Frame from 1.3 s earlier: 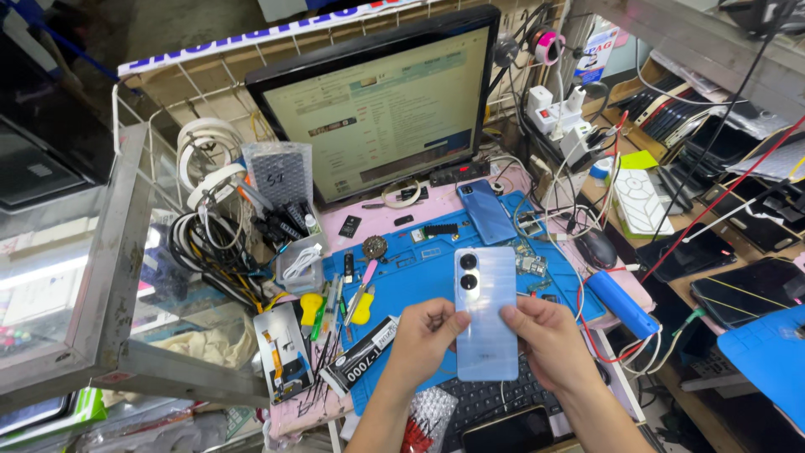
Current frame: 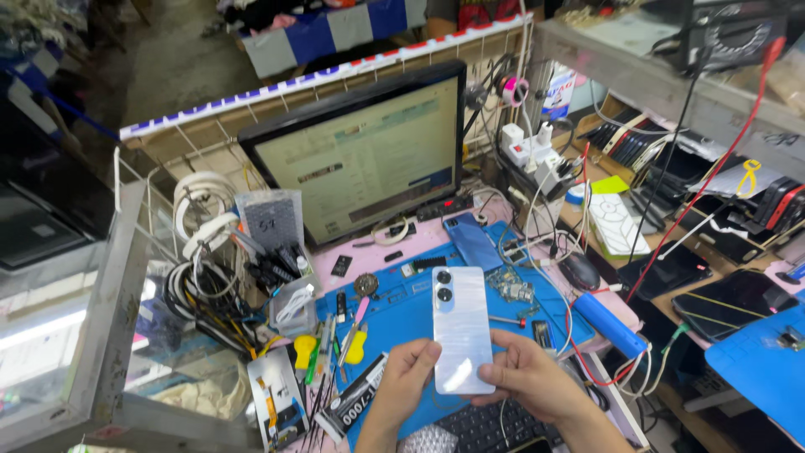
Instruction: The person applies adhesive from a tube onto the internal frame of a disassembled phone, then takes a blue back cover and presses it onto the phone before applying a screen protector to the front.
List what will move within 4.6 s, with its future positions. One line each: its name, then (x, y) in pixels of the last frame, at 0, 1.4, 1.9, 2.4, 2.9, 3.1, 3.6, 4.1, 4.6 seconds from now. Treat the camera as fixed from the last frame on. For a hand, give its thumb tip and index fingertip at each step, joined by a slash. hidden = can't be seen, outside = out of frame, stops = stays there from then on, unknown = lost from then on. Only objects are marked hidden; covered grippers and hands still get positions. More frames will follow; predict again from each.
light blue Oppo smartphone: (462, 330) (462, 316) (461, 321) (471, 316) (465, 339) (468, 344) (469, 349) (465, 353) (458, 351)
left hand: (435, 347)/(446, 366) (447, 378)/(454, 380) (439, 378)/(447, 394) (459, 386)/(441, 398) (426, 293)/(428, 269) (440, 295)/(441, 280) (427, 267)/(426, 271) (425, 270)/(417, 248) (486, 241)/(458, 262)
right hand: (482, 367)/(464, 336) (484, 380)/(467, 321) (483, 383)/(469, 329) (484, 380)/(475, 328) (483, 407)/(473, 346) (488, 413)/(478, 350) (487, 417)/(475, 355) (493, 421)/(479, 357) (484, 413)/(489, 361)

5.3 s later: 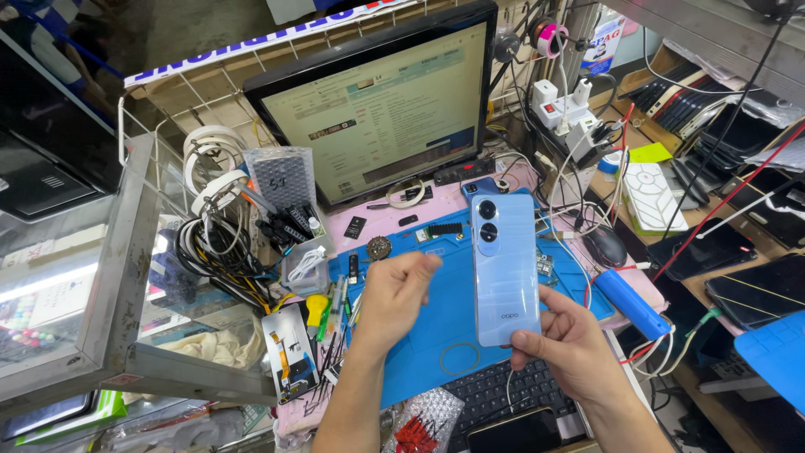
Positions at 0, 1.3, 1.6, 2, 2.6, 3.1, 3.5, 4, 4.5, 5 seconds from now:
light blue Oppo smartphone: (506, 269) (505, 345) (507, 348) (509, 354) (506, 371) (495, 366) (484, 365) (483, 357) (493, 341) (467, 302)
left hand: (432, 260)/(420, 296) (485, 299)/(471, 323) (430, 264)/(431, 261) (470, 287)/(437, 307) (428, 259)/(421, 276) (455, 302)/(447, 318) (434, 283)/(422, 308) (447, 299)/(432, 316) (456, 301)/(447, 321) (439, 286)/(434, 316)
right hand: (518, 335)/(513, 288) (505, 336)/(490, 302) (505, 334)/(488, 304) (505, 340)/(486, 311) (501, 357)/(479, 324) (490, 360)/(482, 318) (490, 356)/(475, 326) (477, 349)/(471, 322) (486, 333)/(474, 307) (485, 324)/(464, 310)

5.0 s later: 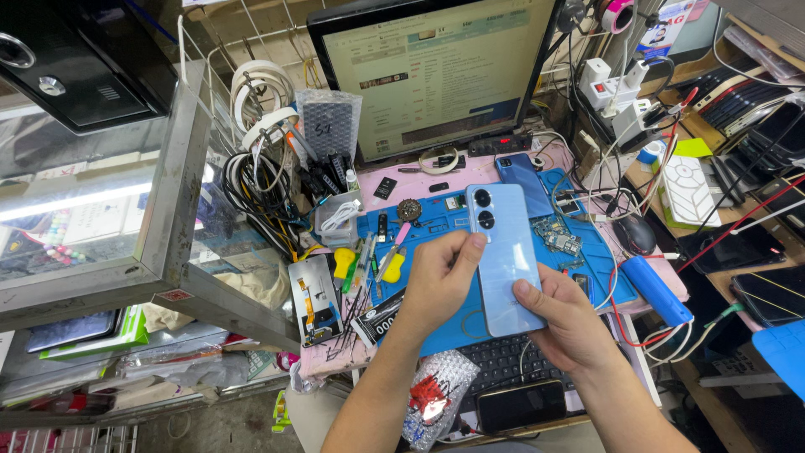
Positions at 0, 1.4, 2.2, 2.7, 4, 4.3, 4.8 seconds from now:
light blue Oppo smartphone: (506, 259) (530, 241) (530, 233) (529, 247) (554, 264) (536, 273) (382, 250)
left hand: (481, 238)/(470, 268) (502, 288)/(483, 310) (490, 280)/(480, 299) (492, 288)/(475, 304) (501, 350)/(488, 343) (507, 285)/(499, 273) (398, 241)/(416, 259)
right hand: (521, 283)/(497, 269) (537, 270)/(520, 245) (511, 301)/(515, 266) (517, 316)/(514, 266) (539, 282)/(540, 257) (519, 293)/(520, 265) (489, 383)/(472, 311)

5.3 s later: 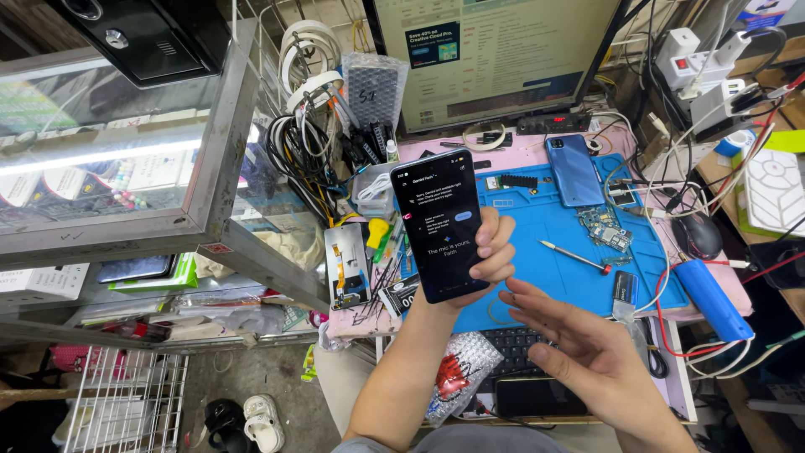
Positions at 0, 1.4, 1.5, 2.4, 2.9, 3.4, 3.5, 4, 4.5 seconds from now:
light blue Oppo smartphone: (443, 225) (572, 209) (565, 208) (570, 203) (535, 229) (554, 264) (552, 269) (551, 294) (546, 319)
left hand: (457, 218)/(474, 243) (531, 275)/(512, 296) (529, 268)/(517, 291) (515, 246)/(511, 231) (499, 239)/(507, 241) (515, 272)/(523, 271) (509, 263)/(519, 250) (523, 280)/(526, 277) (517, 259)/(510, 272)
right hand: (534, 351)/(518, 293) (587, 262)/(573, 236) (579, 261)/(564, 235) (550, 276)/(557, 237) (540, 302)/(542, 251) (584, 277)/(566, 262) (582, 282)/(562, 268) (580, 275)/(559, 260) (572, 297)/(552, 280)

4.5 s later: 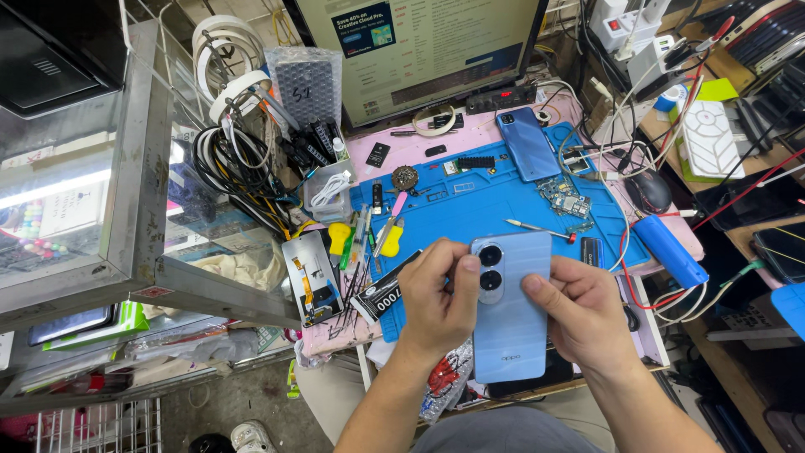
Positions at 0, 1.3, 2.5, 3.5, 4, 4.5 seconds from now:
light blue Oppo smartphone: (511, 307) (528, 345) (528, 315) (518, 322) (520, 323) (513, 342)
left hand: (473, 254)/(468, 267) (499, 278)/(479, 299) (516, 318)/(513, 281) (518, 342)/(520, 292) (516, 344)/(516, 297) (495, 313)/(496, 302)
right hand: (533, 280)/(511, 265) (516, 302)/(513, 290) (527, 290)/(533, 247) (532, 315)/(525, 286) (531, 312)/(522, 290) (528, 297)/(518, 263)

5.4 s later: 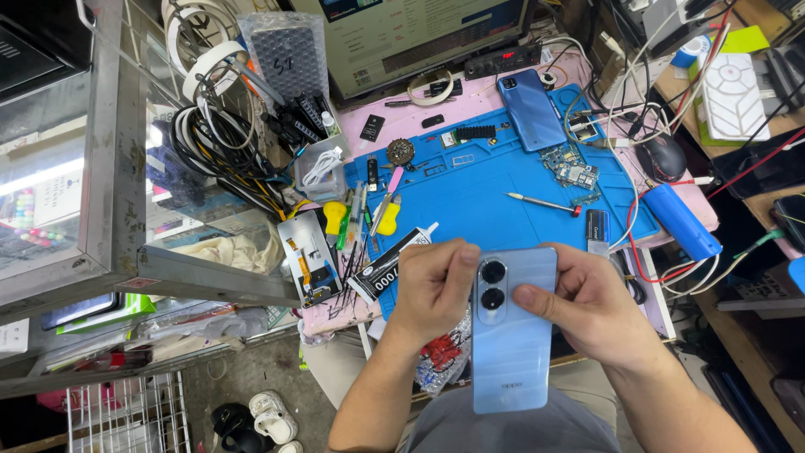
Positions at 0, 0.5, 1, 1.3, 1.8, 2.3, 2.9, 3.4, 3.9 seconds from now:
light blue Oppo smartphone: (513, 330) (508, 302) (503, 291) (504, 293) (504, 290) (485, 276) (506, 276) (507, 254) (514, 219)
left hand: (476, 243)/(456, 278) (467, 241)/(469, 255) (416, 203)/(430, 215) (460, 230)/(457, 237) (434, 219)/(439, 248) (430, 212)/(436, 236) (470, 238)/(453, 252) (473, 207)/(456, 239) (495, 254)/(476, 280)
right hand: (521, 292)/(510, 272) (520, 272)/(506, 249) (518, 283)/(501, 261) (516, 286)/(500, 261) (518, 286)/(503, 261) (519, 272)/(491, 269) (531, 257)/(504, 257) (533, 244)/(507, 240) (530, 257)/(517, 210)

